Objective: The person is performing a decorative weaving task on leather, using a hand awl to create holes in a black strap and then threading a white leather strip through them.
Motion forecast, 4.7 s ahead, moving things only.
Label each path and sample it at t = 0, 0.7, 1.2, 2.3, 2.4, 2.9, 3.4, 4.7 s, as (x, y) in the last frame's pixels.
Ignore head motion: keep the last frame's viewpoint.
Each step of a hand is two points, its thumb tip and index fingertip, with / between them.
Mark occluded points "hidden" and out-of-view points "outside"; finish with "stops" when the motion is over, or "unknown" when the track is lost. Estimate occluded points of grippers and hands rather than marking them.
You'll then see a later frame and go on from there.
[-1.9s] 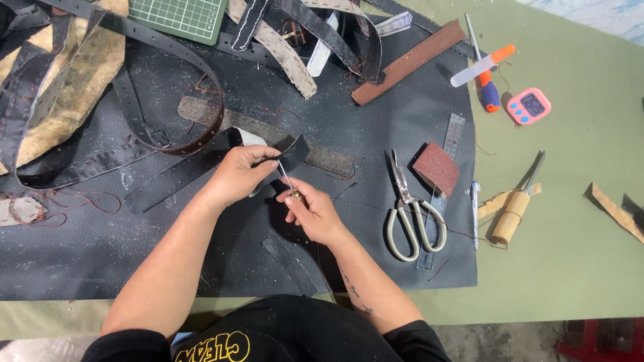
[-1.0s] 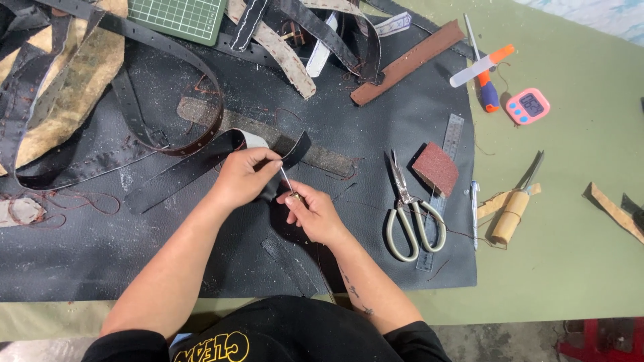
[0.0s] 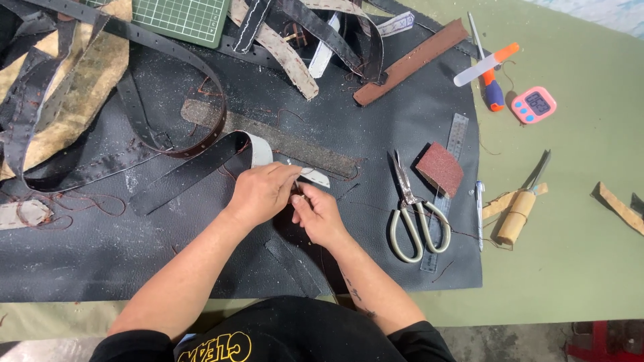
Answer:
black leather strap with white backing: (254, 144) (270, 137) (235, 157) (230, 159) (230, 159) (276, 182) (267, 183) (231, 180)
wooden-handled stitching awl: (300, 193) (317, 185) (310, 192) (305, 196) (307, 193) (336, 188) (328, 189) (313, 201)
long brown thread: (371, 206) (371, 206) (371, 206) (371, 206) (364, 201) (300, 162) (245, 155) hidden
left hand: (293, 174)/(299, 172) (284, 177)/(281, 151) (289, 173)/(293, 167) (288, 167)/(290, 175) (290, 168)/(289, 177) (235, 196)/(239, 204) (102, 188)/(99, 173) (298, 168)/(302, 164)
right hand: (296, 197)/(288, 187) (313, 187)/(309, 164) (305, 196)/(296, 181) (300, 197)/(291, 182) (304, 194)/(295, 179) (344, 168)/(339, 157) (332, 169)/(326, 159) (311, 187)/(303, 172)

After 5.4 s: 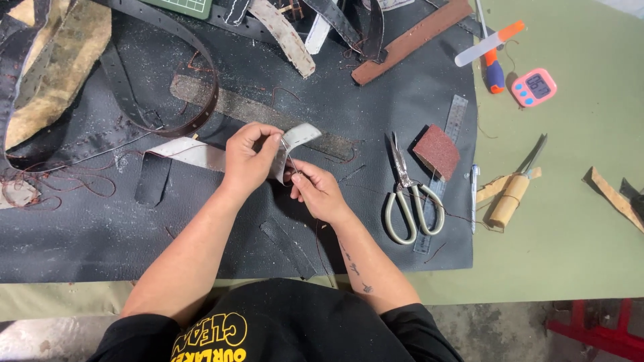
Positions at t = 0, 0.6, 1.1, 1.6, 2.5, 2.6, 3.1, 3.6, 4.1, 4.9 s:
black leather strap with white backing: (213, 158) (255, 166) (250, 166) (229, 162) (222, 161) (222, 161) (210, 155) (215, 156) (217, 157) (222, 159)
wooden-handled stitching awl: (300, 174) (324, 177) (315, 182) (307, 180) (307, 170) (309, 170) (308, 188) (308, 187) (309, 191) (311, 183)
long brown thread: (362, 189) (250, 144) (251, 144) (302, 163) (371, 190) stops
left hand: (276, 134)/(282, 134) (172, 175)/(176, 159) (199, 157)/(208, 151) (298, 147)/(297, 133) (286, 132)/(289, 136) (288, 134)/(291, 138) (277, 126)/(280, 127) (285, 134)/(291, 131) (289, 137)/(294, 130) (294, 145)/(297, 137)
right hand: (297, 176)/(288, 161) (328, 154)/(320, 146) (317, 161)/(313, 144) (302, 169)/(299, 150) (301, 172)/(300, 152) (302, 172)/(302, 151) (301, 176)/(293, 158) (304, 173)/(294, 155) (304, 173)/(293, 156) (309, 167)/(299, 154)

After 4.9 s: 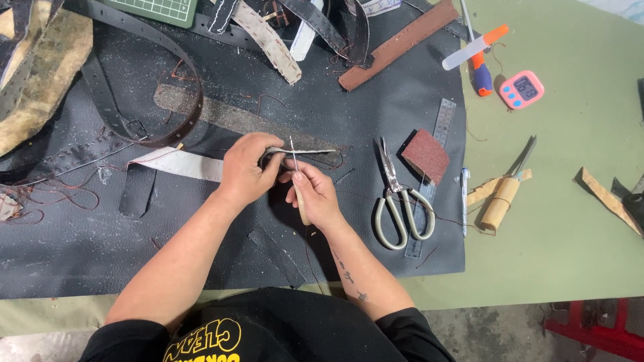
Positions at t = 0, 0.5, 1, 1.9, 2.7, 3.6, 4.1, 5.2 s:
black leather strap with white backing: (206, 168) (208, 169) (205, 168) (195, 165) (197, 165) (199, 167) (208, 166) (230, 175)
wooden-handled stitching awl: (299, 189) (297, 190) (295, 184) (294, 196) (294, 194) (298, 181) (298, 193) (499, 253)
left hand: (280, 152)/(282, 144) (286, 154)/(287, 154) (274, 146)/(277, 152) (267, 135)/(269, 141) (270, 137)/(271, 143) (277, 160)/(271, 125) (284, 165)/(287, 150) (225, 120)/(222, 120)
right hand: (296, 173)/(286, 161) (295, 176)/(283, 164) (290, 178)/(281, 165) (287, 183)/(275, 171) (288, 181)/(277, 169) (293, 178)/(284, 166) (296, 182)/(284, 171) (518, 230)/(516, 221)

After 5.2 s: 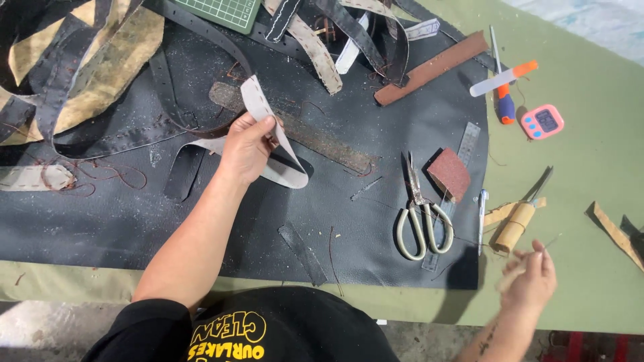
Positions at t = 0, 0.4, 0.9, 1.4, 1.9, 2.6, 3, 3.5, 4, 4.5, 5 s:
black leather strap with white backing: (272, 171) (281, 178) (283, 178) (284, 174) (290, 178) (247, 158) (244, 156) (252, 156) stops
wooden-handled stitching awl: (515, 273) (455, 229) (334, 178) (359, 182) (334, 197) (321, 189) (321, 201) (320, 200) (323, 202) (327, 202) (329, 201)
long brown thread: (392, 208) (370, 191) (367, 189) (339, 185) (381, 190) (388, 194) stops
left hand: (274, 120)/(271, 119) (293, 132)/(295, 126) (293, 132)/(294, 132) (299, 139)/(297, 134) (298, 136)/(295, 133) (313, 153)/(311, 146) (303, 143)/(305, 138) (316, 151)/(317, 144) (317, 153)/(318, 147) (322, 164)/(320, 161) (316, 156)/(314, 146)
right hand: (536, 252)/(533, 243) (442, 221)/(450, 202) (314, 176)/(327, 153) (360, 167)/(365, 147) (334, 178)/(335, 152) (321, 184)/(320, 161) (322, 186)/(317, 164) (321, 186)/(316, 166) (322, 183)/(316, 163) (328, 182)/(322, 162) (330, 180)/(323, 162)

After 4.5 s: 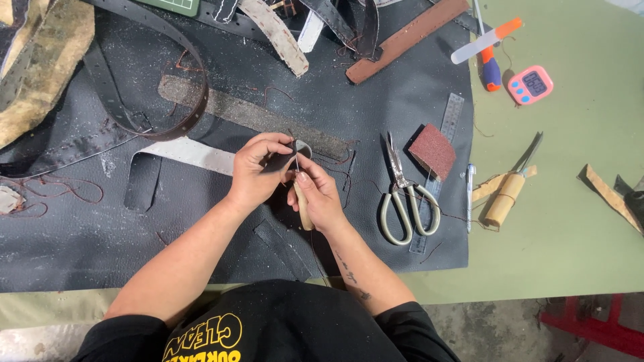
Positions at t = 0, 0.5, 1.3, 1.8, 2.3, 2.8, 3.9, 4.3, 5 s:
black leather strap with white backing: (219, 161) (215, 159) (222, 158) (220, 157) (215, 155) (209, 154) (199, 151) (197, 150) (210, 155)
wooden-handled stitching awl: (303, 196) (305, 194) (301, 178) (297, 180) (294, 180) (303, 196) (419, 210) (603, 311) (416, 231)
long brown thread: (370, 181) (370, 181) (370, 181) (370, 181) (370, 181) (370, 181) (355, 147) (436, 209) (365, 188)
left hand: (293, 156)/(289, 154) (284, 149)/(280, 139) (290, 160)/(287, 140) (285, 156)/(284, 148) (276, 144)/(279, 146) (271, 139)/(272, 142) (260, 129)/(262, 132) (257, 126)/(258, 131) (266, 144)/(273, 139)
right hand: (301, 175)/(294, 153) (304, 173)/(295, 153) (296, 179)/(302, 152) (289, 183)/(293, 157) (285, 184)/(288, 159) (294, 182)/(285, 163) (432, 182)/(442, 161) (624, 276)/(626, 278) (463, 201)/(482, 181)

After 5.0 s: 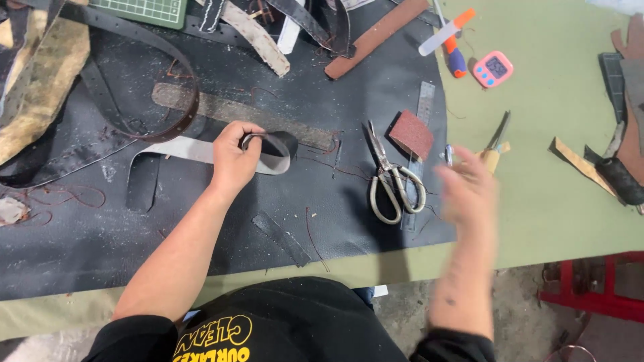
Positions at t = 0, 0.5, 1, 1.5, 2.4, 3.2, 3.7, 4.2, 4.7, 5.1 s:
black leather strap with white backing: (204, 152) (212, 151) (224, 156) (187, 146) (189, 145) (188, 143) (194, 148) (203, 150) (241, 144) (223, 146)
wooden-handled stitching awl: (403, 205) (291, 172) (300, 166) (291, 152) (273, 163) (274, 164) (273, 165) (275, 161) (300, 150) (296, 152)
left hand: (256, 138)/(262, 132) (270, 141)/(269, 123) (286, 151)/(266, 118) (229, 128)/(234, 118) (248, 130)/(254, 120) (255, 128)/(261, 122) (255, 130)/(259, 126) (262, 137)/(268, 134) (209, 162)/(221, 140) (154, 172)/(136, 148)
right hand: (440, 169)/(455, 151) (267, 161)/(270, 153) (298, 135)/(292, 139) (279, 152)/(287, 124) (271, 168)/(266, 143) (272, 167)/(267, 144) (272, 169)/(266, 146) (275, 165)/(269, 145) (296, 150)/(292, 136) (289, 151)/(287, 138)

